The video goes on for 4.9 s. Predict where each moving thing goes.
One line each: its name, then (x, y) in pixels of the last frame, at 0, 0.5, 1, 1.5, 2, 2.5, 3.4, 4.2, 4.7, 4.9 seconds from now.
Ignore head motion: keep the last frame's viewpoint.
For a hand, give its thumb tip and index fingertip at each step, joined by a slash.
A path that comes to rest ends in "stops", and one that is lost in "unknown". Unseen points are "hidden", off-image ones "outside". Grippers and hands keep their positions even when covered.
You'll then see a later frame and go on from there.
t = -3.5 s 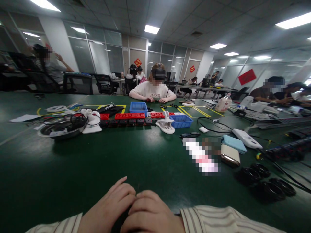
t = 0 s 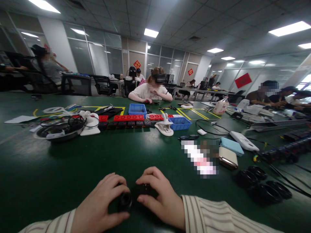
black plastic ring base: (123, 202) (124, 192) (222, 217) outside outside (292, 210) stops
black plastic ring cap: (144, 191) (158, 171) (156, 172) (156, 172) (156, 172) (156, 172) hidden outside (309, 212) (306, 215)
left hand: (125, 213)/(130, 198) (122, 193)/(128, 168) (116, 182)/(123, 164) (119, 183)/(125, 167) (118, 183)/(124, 166) (120, 184)/(126, 168) (125, 195)/(129, 174) (123, 193)/(129, 176) (126, 193)/(130, 176) (125, 194)/(130, 177)
right hand: (138, 198)/(138, 183) (156, 173)/(154, 164) outside outside (291, 208)/(301, 200) (310, 220)/(309, 216) outside/(188, 218) outside (294, 205)/(301, 193) outside

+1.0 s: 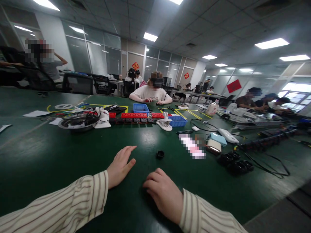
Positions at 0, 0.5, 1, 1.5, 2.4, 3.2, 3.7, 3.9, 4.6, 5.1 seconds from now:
black plastic ring base: (206, 178) (279, 192) (263, 179) (251, 175) stops
black plastic ring cap: (160, 155) (160, 155) (160, 155) (160, 155) hidden (268, 172) (258, 173) (254, 172) stops
black round two-piece fitting: (225, 159) (225, 159) (225, 159) (225, 159) (225, 159) (225, 159) (225, 159) (225, 159) (228, 158) (183, 198)
left hand: (134, 157)/(135, 147) (135, 159)/(136, 151) (132, 162)/(134, 151) (135, 161)/(137, 152) (140, 167)/(140, 156) (136, 168)/(139, 158) (140, 167)/(141, 158) (139, 168)/(140, 158) (139, 169)/(141, 159) (140, 168)/(143, 157)
right hand: (149, 189)/(144, 191) (266, 184)/(274, 181) (251, 175)/(259, 172) (261, 181)/(262, 180) (195, 197)/(184, 182) (262, 170)/(267, 169) (253, 173)/(259, 166) (266, 171)/(268, 166) (224, 158)/(224, 158) (187, 205)/(187, 205)

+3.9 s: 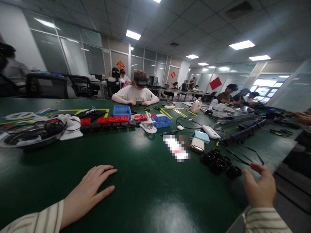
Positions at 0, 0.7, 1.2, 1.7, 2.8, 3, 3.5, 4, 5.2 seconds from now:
black round two-piece fitting: (208, 159) (211, 156) (162, 216) (98, 167) (105, 170) stops
left hand: (112, 185)/(117, 171) (113, 186)/(117, 172) (108, 189)/(117, 171) (87, 185)/(87, 164) (103, 179)/(113, 166) (104, 181)/(113, 165) (110, 179)/(104, 144) (110, 179)/(99, 142) (106, 177)/(109, 159)
right hand: (244, 167)/(246, 161) (207, 157)/(208, 156) (165, 226)/(165, 225) (92, 173)/(94, 171) (104, 175)/(100, 169) (100, 177)/(100, 169) (93, 182)/(94, 167) (95, 183)/(93, 156) (95, 174)/(100, 164)

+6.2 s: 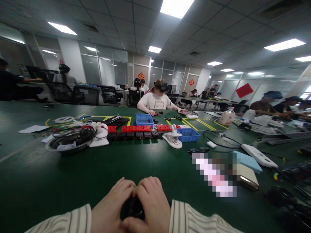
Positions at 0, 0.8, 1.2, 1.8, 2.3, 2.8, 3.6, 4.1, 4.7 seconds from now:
black round two-piece fitting: (133, 207) (132, 210) (124, 209) (134, 210) (133, 217) (125, 215) (125, 219) (133, 217) (133, 217)
left hand: (133, 229)/(137, 201) outside/(136, 199) (131, 228)/(143, 201) (132, 227)/(141, 207) outside/(143, 193) outside/(143, 209) outside/(142, 213) outside/(142, 205) (134, 232)/(142, 192)
right hand: (119, 226)/(132, 198) (120, 222)/(133, 200) outside (126, 221)/(132, 202) outside/(127, 207) outside outside outside/(133, 209) outside/(123, 216)

